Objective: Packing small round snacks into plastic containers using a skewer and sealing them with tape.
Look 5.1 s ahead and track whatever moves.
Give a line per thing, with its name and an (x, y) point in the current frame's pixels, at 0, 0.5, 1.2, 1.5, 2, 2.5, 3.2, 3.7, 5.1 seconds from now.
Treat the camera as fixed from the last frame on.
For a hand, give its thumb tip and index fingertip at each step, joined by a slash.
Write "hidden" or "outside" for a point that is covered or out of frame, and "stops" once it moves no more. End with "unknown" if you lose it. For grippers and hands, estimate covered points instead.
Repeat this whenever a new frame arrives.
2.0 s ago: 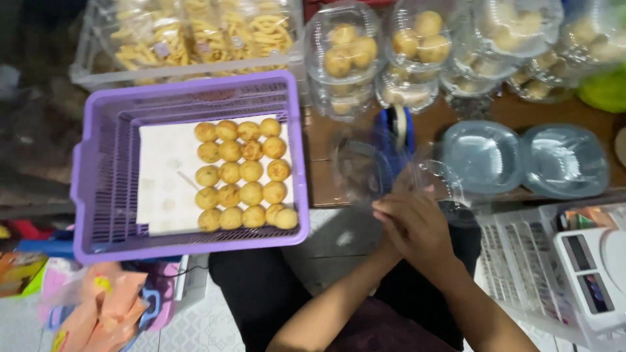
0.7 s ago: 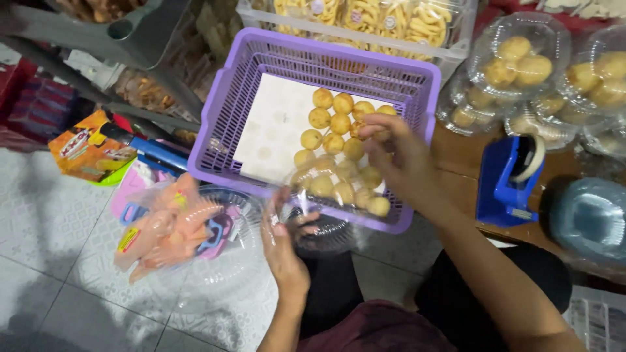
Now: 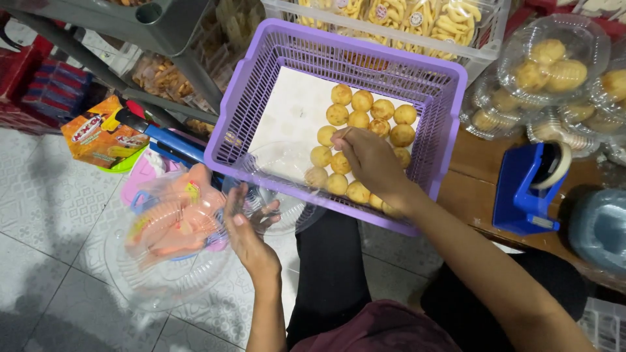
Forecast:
clear plastic clamshell container: (220, 217) (212, 216) (212, 218) (213, 218) (210, 220) (217, 213) (187, 228) (184, 229) (214, 214)
thin wooden skewer: hidden (363, 131) (337, 159) (355, 147) (382, 128) (353, 151) (331, 144) (306, 156) (361, 125)
speckled round yellow snack: (316, 178) (316, 178) (316, 178) (316, 178) (310, 139) (290, 177) (248, 191) (246, 193) (278, 193)
round yellow snack: (321, 156) (321, 156) (321, 156) (321, 156) (321, 156) (321, 156) (321, 156) (284, 169) (273, 167)
left hand: (233, 218)/(233, 192) (230, 213)/(223, 189) (228, 214)/(221, 192) (228, 215)/(221, 192) (225, 215)/(215, 194) (226, 215)/(227, 193) (202, 223)/(195, 203) (199, 226)/(192, 205) (225, 216)/(226, 194)
right hand: (339, 142)/(337, 145) (369, 126)/(358, 132) (334, 161)/(334, 166) (346, 147)/(341, 157) (400, 122)/(387, 123) (376, 139)/(361, 143) (338, 133)/(329, 140) (300, 152)/(302, 161) (385, 115)/(372, 118)

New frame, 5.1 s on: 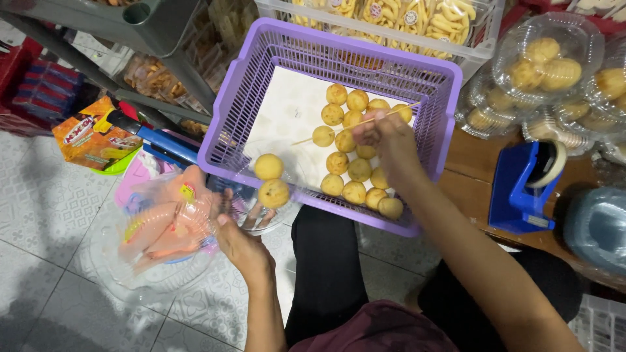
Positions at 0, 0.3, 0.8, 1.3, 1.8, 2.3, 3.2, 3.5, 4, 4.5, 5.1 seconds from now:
clear plastic clamshell container: (207, 217) (205, 219) (207, 219) (213, 217) (217, 214) (204, 221) (209, 223) (224, 230) (375, 240) (470, 227) (502, 224)
thin wooden skewer: (356, 124) (371, 115) (349, 118) (365, 118) (340, 145) (383, 123) (350, 154) stops
speckled round yellow snack: (273, 194) (271, 195) (274, 195) (280, 193) (289, 193) (271, 194) (282, 197) (309, 214) (451, 272) (533, 285) (497, 267)
round yellow snack: (268, 167) (266, 168) (269, 168) (274, 167) (260, 184) (236, 191) (244, 191) (268, 196) (415, 226) (518, 232) (506, 227)
round yellow snack: (323, 136) (323, 136) (323, 136) (306, 122) (283, 166) (262, 169) (276, 169) (310, 177) (479, 235) (575, 265) (537, 264)
left hand: (218, 219)/(219, 196) (217, 219)/(217, 196) (220, 219)/(220, 196) (223, 216)/(224, 194) (227, 217)/(229, 192) (214, 220)/(211, 199) (219, 224)/(218, 197) (237, 232)/(236, 195) (376, 250)/(365, 207) (496, 230)/(494, 205) (474, 189)/(452, 157)
right hand: (380, 114)/(367, 117) (377, 108)/(369, 115) (346, 122)/(340, 131) (385, 114)/(376, 113) (338, 140)/(324, 147) (395, 113)/(379, 120) (349, 163)/(362, 127) (429, 172)/(420, 141) (541, 230)/(470, 200) (593, 255)/(539, 226) (565, 269)/(543, 241)

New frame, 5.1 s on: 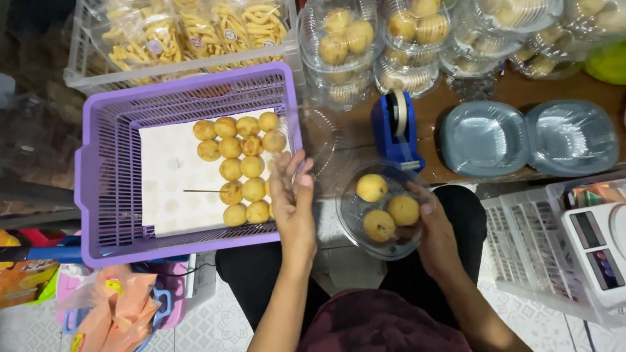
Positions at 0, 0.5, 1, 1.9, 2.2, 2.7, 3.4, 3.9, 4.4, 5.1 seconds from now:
clear plastic clamshell container: (357, 191) (356, 186) (356, 180) (350, 176) (348, 175) (348, 172) stops
speckled round yellow snack: (379, 226) (347, 201) (342, 187) (338, 184) (336, 181) (336, 179) stops
round yellow snack: (372, 188) (355, 179) (353, 167) (351, 162) (350, 161) (350, 157) stops
round yellow snack: (403, 209) (370, 200) (365, 190) (360, 187) (357, 187) (358, 184) stops
left hand: (305, 178)/(282, 155) (375, 211)/(346, 168) (356, 212)/(349, 187) (330, 206)/(332, 211) (328, 197)/(329, 203) (330, 195)/(331, 200) (328, 197)/(330, 197) (328, 194)/(332, 197) (326, 193)/(325, 194) (326, 192)/(326, 192)
right hand: (427, 203)/(411, 183) (384, 203)/(388, 191) (383, 189)/(379, 182) (383, 189)/(377, 196) (379, 191)/(376, 200) (377, 187)/(378, 198) (383, 182)/(378, 190) (375, 182)/(371, 191) (375, 186)/(374, 187) (375, 184)/(376, 187)

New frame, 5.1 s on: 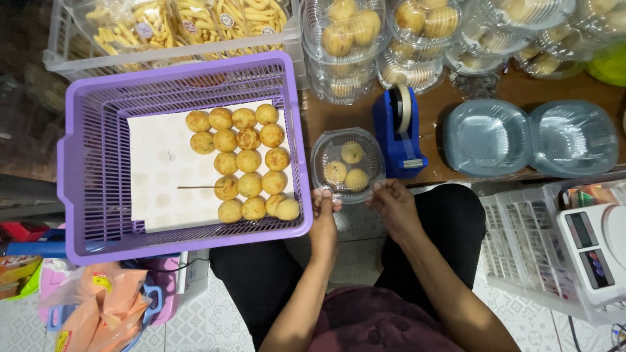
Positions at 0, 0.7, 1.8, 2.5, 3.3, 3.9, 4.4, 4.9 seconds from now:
right hand: (375, 183)/(376, 186) (377, 183)/(376, 185) (384, 178)/(378, 184) (374, 181)/(373, 185) (375, 179)/(373, 186) (374, 181)/(371, 189) (429, 147)/(429, 149) (409, 149)/(410, 153)

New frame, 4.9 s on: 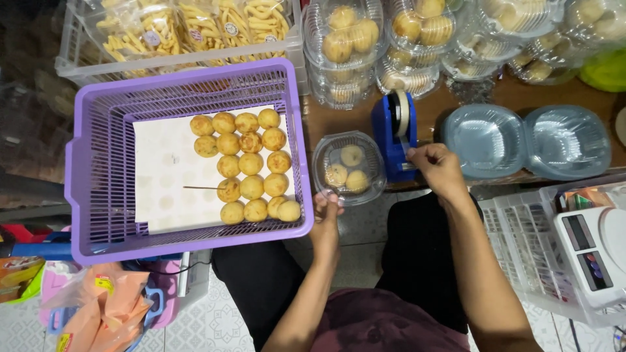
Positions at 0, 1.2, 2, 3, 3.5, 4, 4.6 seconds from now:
strip of clear tape: (405, 148) (412, 166) (413, 172) (416, 175) (375, 199) (356, 201) (352, 199)
left hand: (334, 193)/(326, 194) (339, 196)/(341, 199) (339, 194)/(341, 196) (339, 192)/(341, 196) (348, 195)/(336, 194) stops
right hand: (408, 152)/(410, 155) (416, 176)/(415, 184) (411, 175)/(416, 181) (417, 176)/(423, 183) (379, 205)/(379, 204) (363, 203)/(360, 206) (358, 197)/(355, 205)

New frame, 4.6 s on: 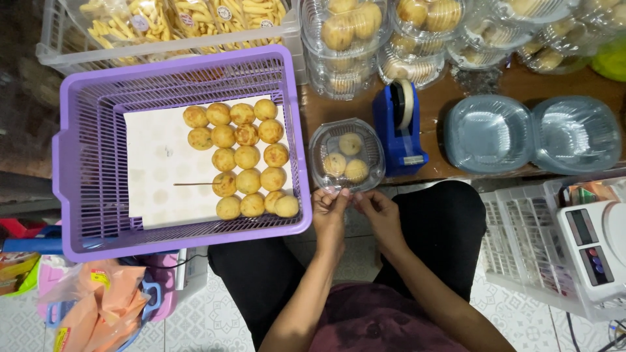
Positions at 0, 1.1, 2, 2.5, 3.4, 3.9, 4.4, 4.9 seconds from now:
right hand: (357, 193)/(354, 201) (359, 193)/(354, 200) (358, 189)/(360, 201) (355, 191)/(358, 202) (359, 192)/(360, 193) (358, 192)/(355, 197) (354, 189)/(358, 197) (372, 181)/(373, 190)

